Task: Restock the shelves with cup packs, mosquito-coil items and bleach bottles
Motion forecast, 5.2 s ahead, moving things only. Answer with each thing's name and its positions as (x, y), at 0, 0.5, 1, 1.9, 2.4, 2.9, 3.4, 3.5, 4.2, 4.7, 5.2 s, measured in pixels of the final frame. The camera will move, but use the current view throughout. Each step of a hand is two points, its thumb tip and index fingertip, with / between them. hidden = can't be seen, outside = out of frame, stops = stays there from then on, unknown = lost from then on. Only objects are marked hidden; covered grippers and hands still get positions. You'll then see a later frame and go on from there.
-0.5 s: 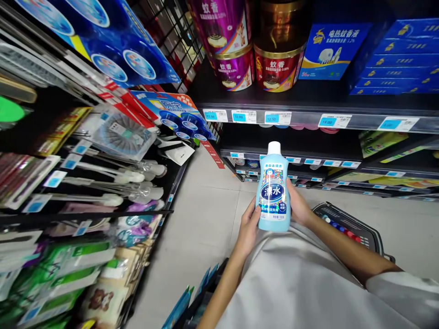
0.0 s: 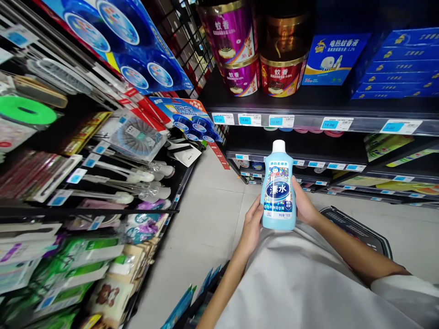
light blue bleach bottle with white cap: (279, 188) (278, 190) (278, 194) (275, 199) (275, 189) (271, 191) (274, 191) (275, 192) (282, 190) (285, 190) (298, 189)
left hand: (264, 203)/(265, 193) (265, 207)/(266, 196) (266, 211)/(267, 199) (266, 203)/(268, 200) (271, 195)/(267, 195) (269, 197)/(264, 197) (271, 197)/(266, 198) (272, 197)/(267, 198) (277, 196)/(269, 197) (281, 194)/(273, 194) (291, 194)/(280, 192)
right hand: (290, 174)/(275, 181) (289, 177)/(274, 183) (287, 181)/(274, 185) (274, 195)/(274, 197) (274, 189)/(274, 189) (270, 196)/(270, 193) (272, 197)/(272, 193) (274, 197)/(274, 193) (280, 193)/(280, 191) (284, 192)/(284, 189) (301, 191)/(301, 186)

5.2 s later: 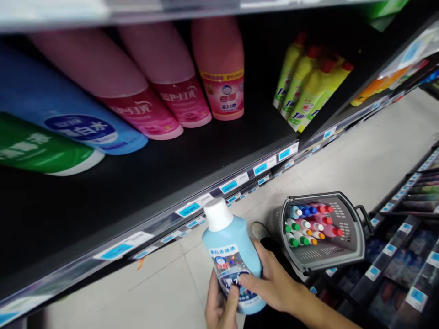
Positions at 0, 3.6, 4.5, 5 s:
light blue bleach bottle with white cap: (233, 259) outside stops
left hand: (228, 278)/(214, 263) (149, 289)/(134, 300) (290, 277)/(285, 293) (287, 267)/(283, 275)
right hand: (237, 282)/(236, 250) (286, 290)/(281, 287) (300, 243)/(299, 242) (285, 233)/(283, 226)

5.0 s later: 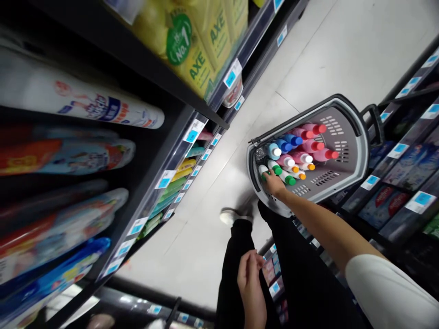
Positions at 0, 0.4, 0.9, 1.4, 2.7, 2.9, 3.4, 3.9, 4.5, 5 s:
white disinfectant bottle with green cap and label: (264, 172) (266, 174) (322, 282) hidden hidden hidden hidden hidden hidden hidden
left hand: (253, 254)/(256, 252) (236, 265)/(240, 262) outside/(237, 321) unknown
right hand: (264, 183)/(262, 175) (266, 179)/(264, 175) outside/(378, 308) unknown

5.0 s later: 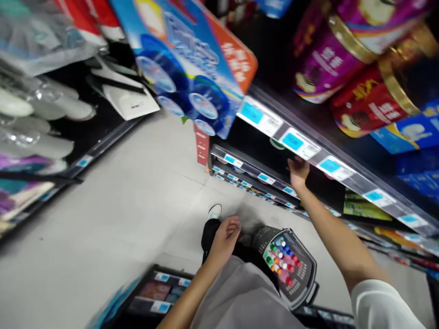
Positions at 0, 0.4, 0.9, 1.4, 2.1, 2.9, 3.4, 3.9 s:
white disinfectant bottle with green cap and label: (275, 268) (275, 268) (275, 268) (269, 258) (274, 259) outside outside (421, 328)
left hand: (241, 223)/(240, 220) (282, 245)/(278, 241) (280, 270)/(271, 268) (255, 257)/(245, 256) (260, 260)/(251, 257) (385, 326)/(386, 299) outside outside/(388, 300)

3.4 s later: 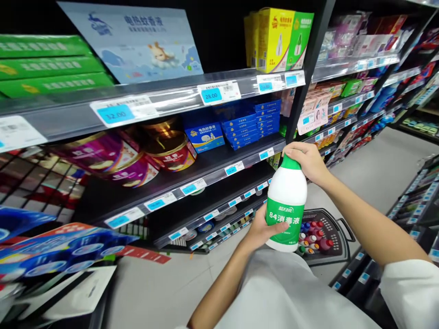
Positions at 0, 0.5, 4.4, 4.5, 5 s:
white disinfectant bottle with green cap and label: (286, 203) (271, 200) hidden hidden hidden
left hand: (289, 226)/(285, 206) (277, 225)/(267, 203) (203, 197)/(200, 193) (209, 201)/(209, 198) (240, 211)/(244, 208)
right hand: (285, 152)/(284, 158) (269, 170)/(268, 171) unknown

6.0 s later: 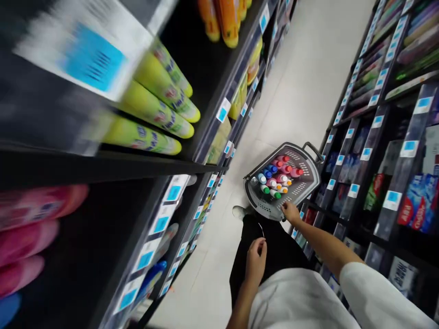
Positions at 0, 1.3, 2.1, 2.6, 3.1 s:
white disinfectant bottle with green cap and label: (275, 194) (269, 197) outside outside outside
left hand: (264, 242)/(266, 240) (255, 243)/(258, 242) outside outside outside
right hand: (282, 207)/(282, 208) (273, 203)/(272, 200) unknown

